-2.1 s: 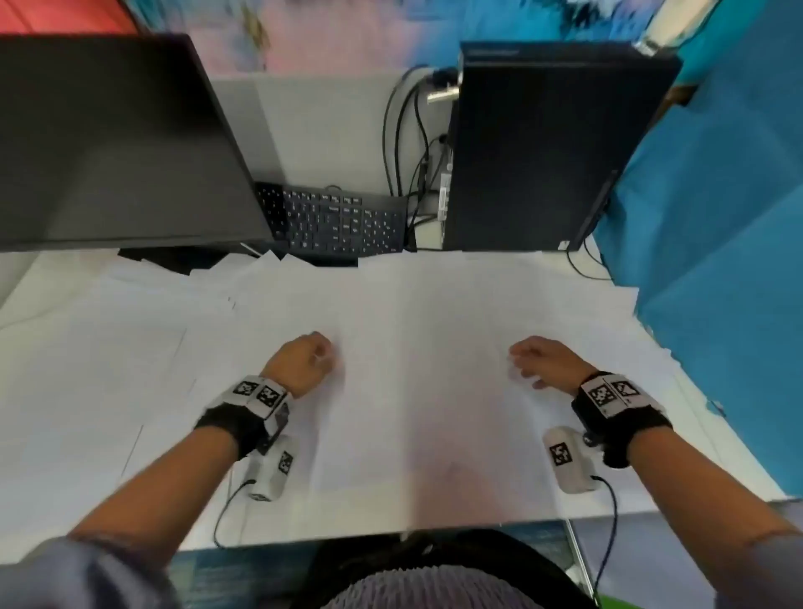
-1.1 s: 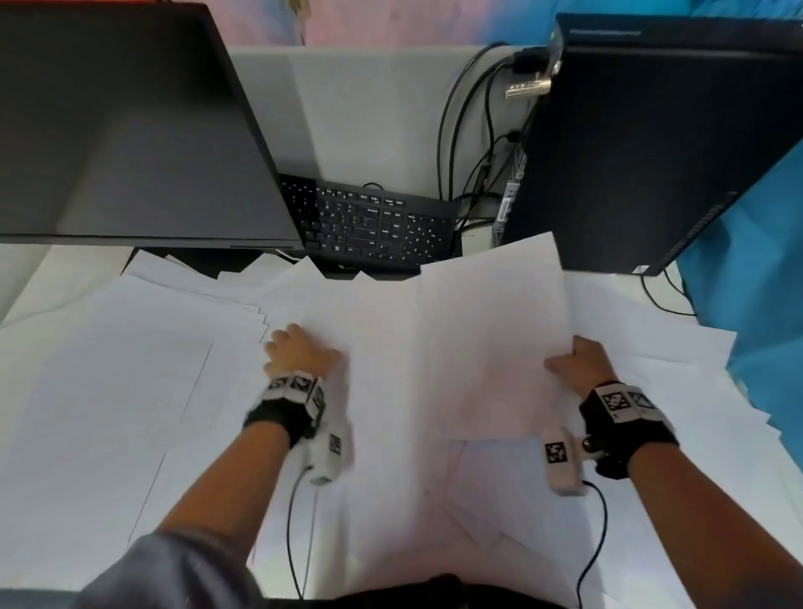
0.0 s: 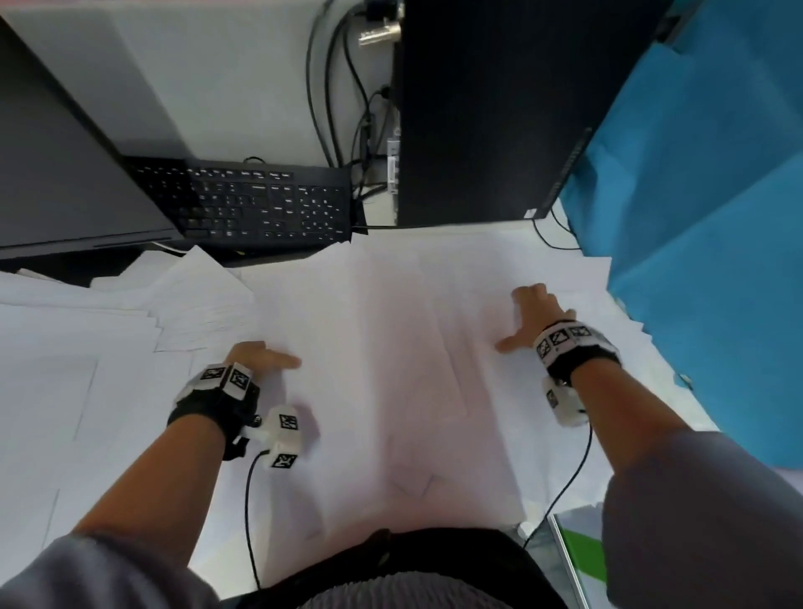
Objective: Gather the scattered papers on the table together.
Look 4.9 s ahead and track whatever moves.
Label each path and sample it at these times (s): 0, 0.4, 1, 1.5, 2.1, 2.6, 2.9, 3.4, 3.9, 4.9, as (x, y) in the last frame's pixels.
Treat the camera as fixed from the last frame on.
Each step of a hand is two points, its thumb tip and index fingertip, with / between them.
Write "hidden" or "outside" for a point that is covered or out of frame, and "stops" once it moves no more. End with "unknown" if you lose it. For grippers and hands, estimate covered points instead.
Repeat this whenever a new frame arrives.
stack of white papers: (358, 352) (369, 362) (306, 357) (273, 371) (279, 356) (347, 343) (366, 350) (356, 345) (347, 366) (334, 378)
few white paper sheets: (527, 352) (500, 371) (507, 263) (427, 372) (396, 385) (502, 282) (562, 282) (514, 396) (555, 301) (660, 197)
left hand: (314, 361)/(280, 360) (316, 365)/(292, 351) (228, 366)/(211, 361) (187, 380)/(167, 377) (209, 366)/(205, 350) (286, 348)/(282, 325) (297, 346)/(287, 327) (289, 350)/(276, 333) (282, 381)/(262, 361) (276, 394)/(256, 367)
right hand: (495, 349)/(515, 299) (494, 352)/(502, 313) (580, 261)/(591, 250) (468, 323)/(473, 288) (461, 324)/(465, 297) (567, 197)/(548, 193) (577, 181)/(560, 186) (537, 311)/(522, 306) (651, 299)/(652, 289) (712, 308)/(719, 314)

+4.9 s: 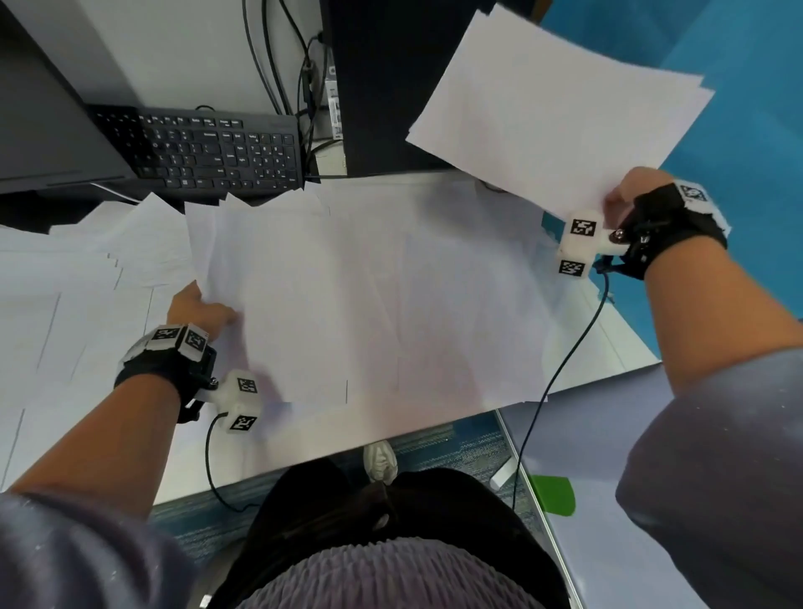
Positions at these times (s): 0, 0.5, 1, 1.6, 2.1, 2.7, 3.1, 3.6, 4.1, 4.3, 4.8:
stack of white papers: (286, 301) (307, 292) (309, 293) (305, 296) (337, 296) (304, 286) (302, 283) (278, 288) (284, 269) (299, 273) (288, 283)
few white paper sheets: (558, 116) (481, 325) (460, 314) (454, 241) hidden hidden hidden hidden hidden hidden hidden
few white paper sheets: hidden hidden hidden hidden hidden (436, 257) (426, 254) (417, 213) (368, 76) (371, 66) (435, 194)
left hand: (232, 315)/(212, 295) (233, 301)/(222, 279) (247, 307)/(237, 287) (251, 306)/(240, 298) (291, 265)/(285, 281) (244, 289)/(234, 277) (241, 292)/(234, 278) (218, 293)/(202, 276) (214, 287)/(203, 271) (225, 288)/(217, 274) (218, 296)/(211, 284)
right hand: (609, 211)/(616, 217) (509, 247)/(502, 227) (446, 292)/(448, 243) (473, 154)/(453, 149) (359, 221)/(338, 209) (411, 239)/(417, 194) (414, 223)/(420, 196) (432, 132)/(415, 133) outside outside (519, 155)/(511, 158)

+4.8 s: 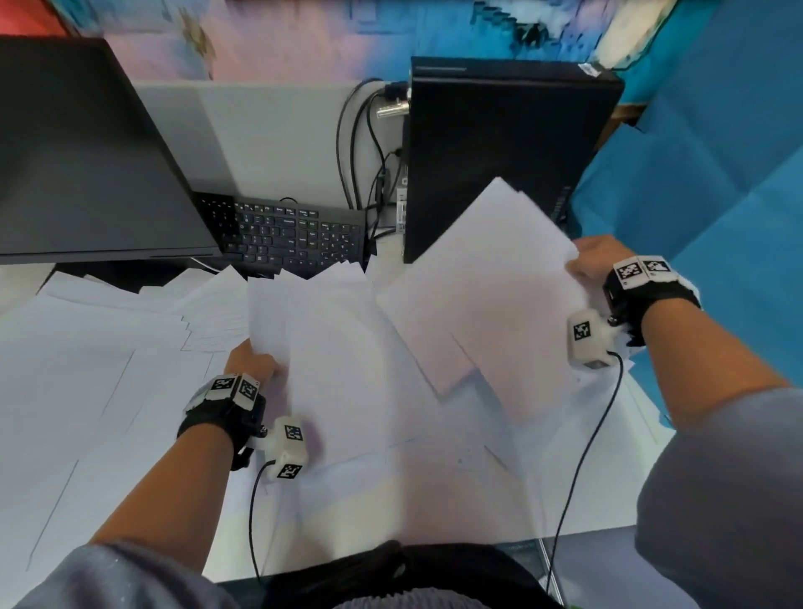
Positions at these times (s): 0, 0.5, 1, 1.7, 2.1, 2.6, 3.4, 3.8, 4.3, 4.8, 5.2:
stack of white papers: (336, 364) (388, 365) (380, 366) (341, 365) (335, 366) (340, 365) (345, 369) (358, 364) (333, 382) (361, 372) (333, 375)
bunch of white paper sheets: hidden (511, 273) (511, 273) (493, 309) (496, 312) (489, 307) (494, 301) (504, 192) (400, 321) hidden hidden
left hand: (270, 373)/(266, 358) (341, 356)/(332, 346) (330, 358)/(323, 341) (294, 361)/(281, 348) (291, 364)/(276, 352) (292, 363)/(278, 350) (289, 366)/(282, 348) (290, 362)/(282, 344) (293, 371)/(291, 373) (325, 359)/(304, 372) (279, 376)/(266, 361)
right hand: (578, 269)/(569, 270) (453, 282)/(441, 273) (506, 316)/(507, 311) (524, 348)/(557, 345) (532, 365)/(573, 356) (527, 329)/(545, 330) (548, 317)/(546, 312) (572, 199)/(565, 191) (471, 303)/(488, 288) (403, 353)/(443, 319) (448, 349)/(475, 331)

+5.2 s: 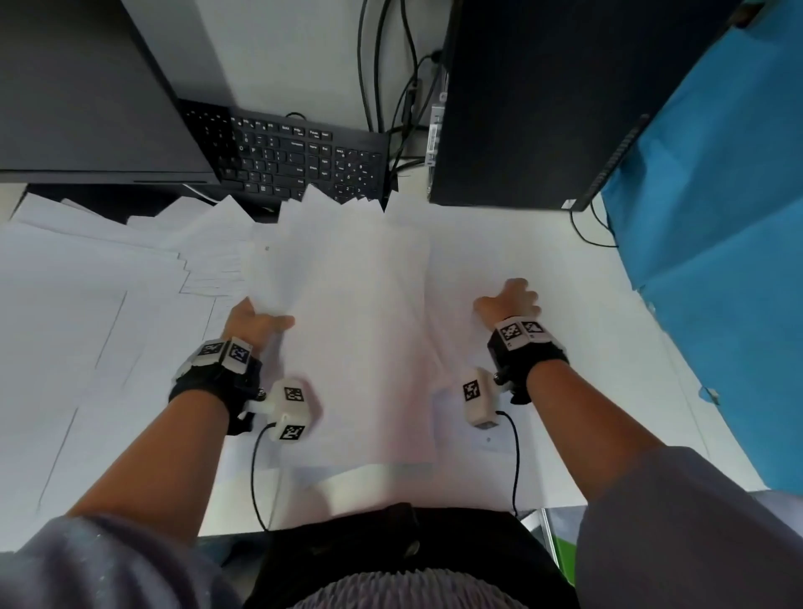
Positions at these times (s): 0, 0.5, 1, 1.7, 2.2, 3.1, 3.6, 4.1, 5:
stack of white papers: (349, 326) (315, 359) (285, 345) (207, 339) (183, 335) (196, 333) (217, 329) (286, 344) (407, 311)
fanned bunch of white paper sheets: (477, 326) (445, 336) (432, 303) (379, 201) (314, 300) (360, 290) (383, 251) (452, 191) hidden
left hand: (290, 326)/(275, 309) (244, 366)/(235, 341) (204, 358)/(196, 326) (123, 357)/(123, 327) (102, 350)/(114, 317) (114, 349)/(124, 313) (135, 347)/(140, 314) (204, 346)/(210, 306) (326, 285)/(321, 306)
right hand: (479, 307)/(509, 287) (456, 321)/(492, 317) (493, 294)/(496, 284) (437, 161)/(426, 141) (332, 284)/(353, 288) (378, 270)/(421, 250) (441, 236)/(434, 222) (528, 182)/(523, 162) (465, 247)/(469, 236)

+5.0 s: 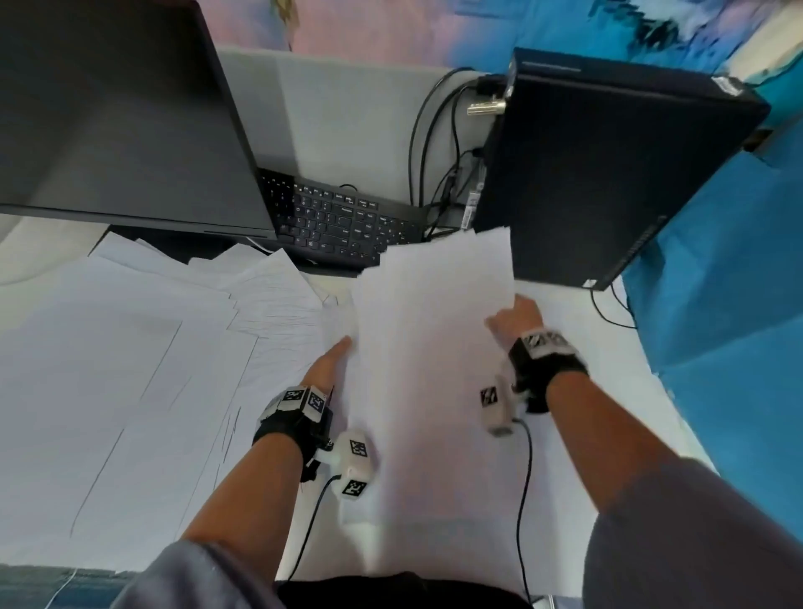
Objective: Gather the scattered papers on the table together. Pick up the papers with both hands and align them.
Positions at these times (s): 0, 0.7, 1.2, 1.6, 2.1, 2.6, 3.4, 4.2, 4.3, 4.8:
stack of white papers: (429, 370) (424, 359) (479, 213) (450, 248) (428, 261) (436, 260) (436, 246) (432, 257) (431, 256) (428, 250)
left hand: (357, 338)/(347, 355) (372, 356)/(361, 345) (399, 252)/(373, 228) (394, 266)/(370, 235) (396, 272)/(368, 240) (388, 262)/(371, 240) (389, 226)/(372, 204) (378, 219)/(373, 194) (379, 216)/(372, 187) (378, 256)/(370, 232)
right hand: (490, 317)/(495, 306) (477, 346)/(505, 317) (529, 259)/(554, 225) (557, 190)/(583, 189) (502, 159)/(565, 144) (505, 279)/(526, 229) (498, 246)/(521, 204) (494, 248)/(511, 184) (494, 245)/(497, 197) (481, 271)/(488, 228)

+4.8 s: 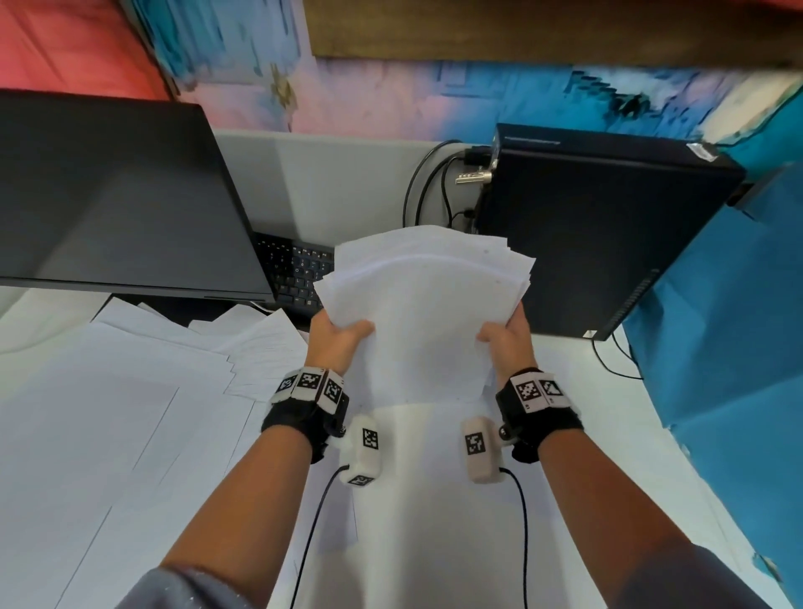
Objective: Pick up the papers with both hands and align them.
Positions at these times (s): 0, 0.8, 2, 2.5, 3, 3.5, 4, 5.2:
stack of white papers: (423, 314) (418, 327) (359, 391) (320, 436) (115, 467) (42, 443) (52, 450) (14, 477)
white paper sheets: hidden hidden (520, 408) (468, 411) (363, 296) (267, 395) (187, 383) (164, 454)
left hand: (374, 321)/(364, 298) (393, 335)/(378, 301) (318, 398)/(310, 391) (270, 451)/(259, 444) (46, 493)/(36, 492) outside outside outside
right hand: (477, 334)/(481, 290) (467, 232)/(543, 226) (527, 389)/(583, 369) (528, 408)/(526, 397) (425, 287)/(423, 271) (293, 423)/(306, 403) (230, 374)/(238, 365) (181, 464)/(225, 456)

